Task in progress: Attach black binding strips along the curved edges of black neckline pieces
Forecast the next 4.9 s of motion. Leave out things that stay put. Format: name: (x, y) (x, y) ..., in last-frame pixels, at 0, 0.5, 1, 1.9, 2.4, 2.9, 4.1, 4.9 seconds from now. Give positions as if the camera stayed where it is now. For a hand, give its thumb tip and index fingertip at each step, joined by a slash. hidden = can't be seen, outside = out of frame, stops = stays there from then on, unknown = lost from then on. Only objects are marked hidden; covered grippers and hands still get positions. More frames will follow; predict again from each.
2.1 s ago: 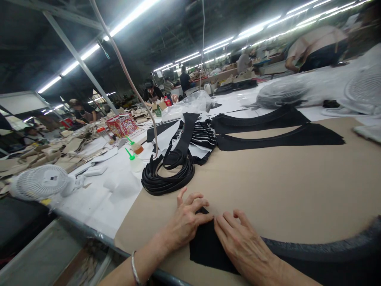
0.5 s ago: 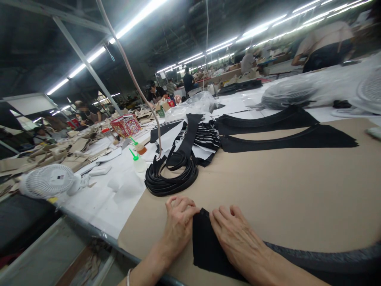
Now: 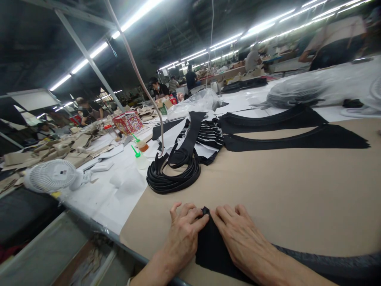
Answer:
black curved neckline piece: (310, 272) (310, 272) (310, 272) (310, 272) outside outside outside outside
left hand: (197, 222)/(213, 218) (194, 224)/(212, 215) (193, 227)/(209, 219) (191, 229)/(209, 219) (188, 224)/(201, 221) (224, 236)/(235, 237) (228, 229)/(245, 239) (234, 247)/(250, 237)
right hand: (226, 228)/(212, 218) (225, 232)/(208, 217) (225, 231)/(209, 216) (221, 225)/(205, 210) (243, 236)/(233, 223) (252, 247)/(245, 242) (258, 245)/(251, 246) (266, 247)/(262, 258)

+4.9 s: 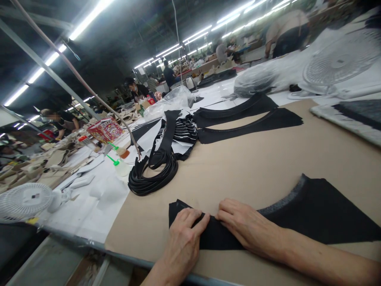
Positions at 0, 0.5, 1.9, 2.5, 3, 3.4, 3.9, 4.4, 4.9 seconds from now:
black curved neckline piece: (250, 233) (259, 234) (271, 235) (267, 235) (268, 242) (273, 241) (279, 242) (277, 250) (287, 255)
left hand: (200, 226)/(212, 215) (197, 229)/(211, 217) (208, 237)/(224, 223) (197, 232)/(210, 220) (233, 231)/(248, 219) (243, 228)/(257, 223) (253, 240)/(261, 226) (248, 242)/(255, 231) (255, 252)/(267, 233)
right hand: (222, 219)/(221, 228) (235, 222)/(233, 232) (249, 228)/(244, 234) (250, 228)/(247, 236) (257, 231)/(252, 225) (267, 226)/(262, 226) (272, 226)/(275, 236) (275, 236)/(275, 245) (293, 241)/(297, 251)

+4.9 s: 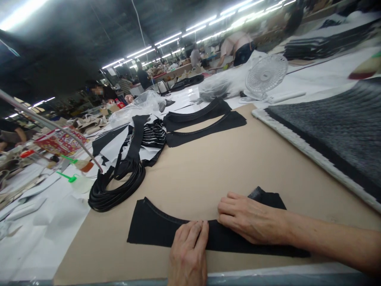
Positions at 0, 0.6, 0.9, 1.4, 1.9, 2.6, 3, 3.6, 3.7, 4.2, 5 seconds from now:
black curved neckline piece: (215, 236) (223, 237) (229, 238) (228, 239) (218, 236) (215, 243) (212, 241) (215, 241) (214, 240) (217, 240) (218, 239)
left hand: (199, 240)/(209, 221) (211, 229)/(220, 216) (219, 225)/(230, 220) (221, 236)/(230, 216) (220, 236)/(232, 219) (232, 223)/(242, 213) (241, 223)/(255, 218) (241, 230)/(252, 211) (241, 230)/(251, 212) (244, 226)/(258, 209) (248, 226)/(259, 205)
right hand: (227, 223)/(231, 230) (234, 226)/(232, 223) (239, 221)/(236, 224) (245, 219)/(247, 225) (252, 219)/(256, 223) (260, 218)/(249, 212) (263, 215)/(257, 215) (270, 213)/(267, 218) (271, 213)/(268, 216) (272, 211)/(268, 213) (280, 206)/(274, 210)

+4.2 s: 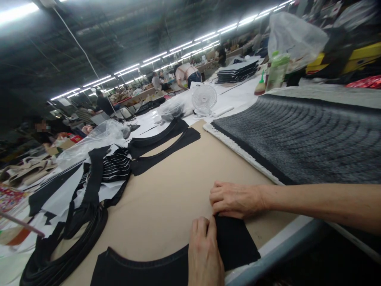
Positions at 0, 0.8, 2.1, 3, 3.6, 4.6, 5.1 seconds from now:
black curved neckline piece: (182, 267) (183, 265) (182, 266) (181, 264) (169, 273) (175, 275) outside
left hand: (206, 238)/(214, 216) (210, 236)/(214, 212) (213, 229)/(217, 208) (219, 232)/(218, 209) (221, 248)/(217, 228) outside/(185, 259) outside/(147, 260)
right hand: (220, 215)/(219, 218) (225, 208)/(223, 213) (226, 203)/(226, 208) (237, 206)/(218, 206) (232, 221)/(211, 219) (225, 242)/(199, 242) unknown

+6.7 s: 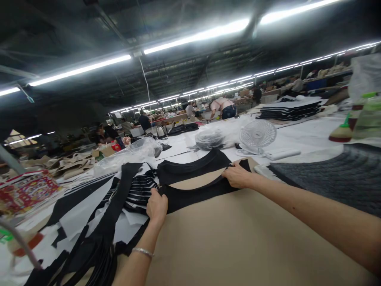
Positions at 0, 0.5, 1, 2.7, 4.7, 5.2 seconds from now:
left hand: (164, 193)/(158, 191) (184, 206)/(183, 200) unknown
right hand: (225, 181)/(227, 180) (243, 193)/(239, 187) unknown

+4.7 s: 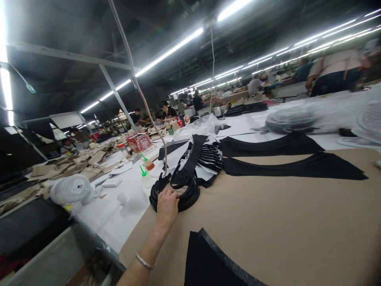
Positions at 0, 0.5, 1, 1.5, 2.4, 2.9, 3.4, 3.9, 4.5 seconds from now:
thin black binding strip: (177, 195) (259, 247) outside outside outside outside outside outside outside
left hand: (177, 198)/(180, 199) (239, 237)/(248, 246) outside outside outside outside outside outside outside

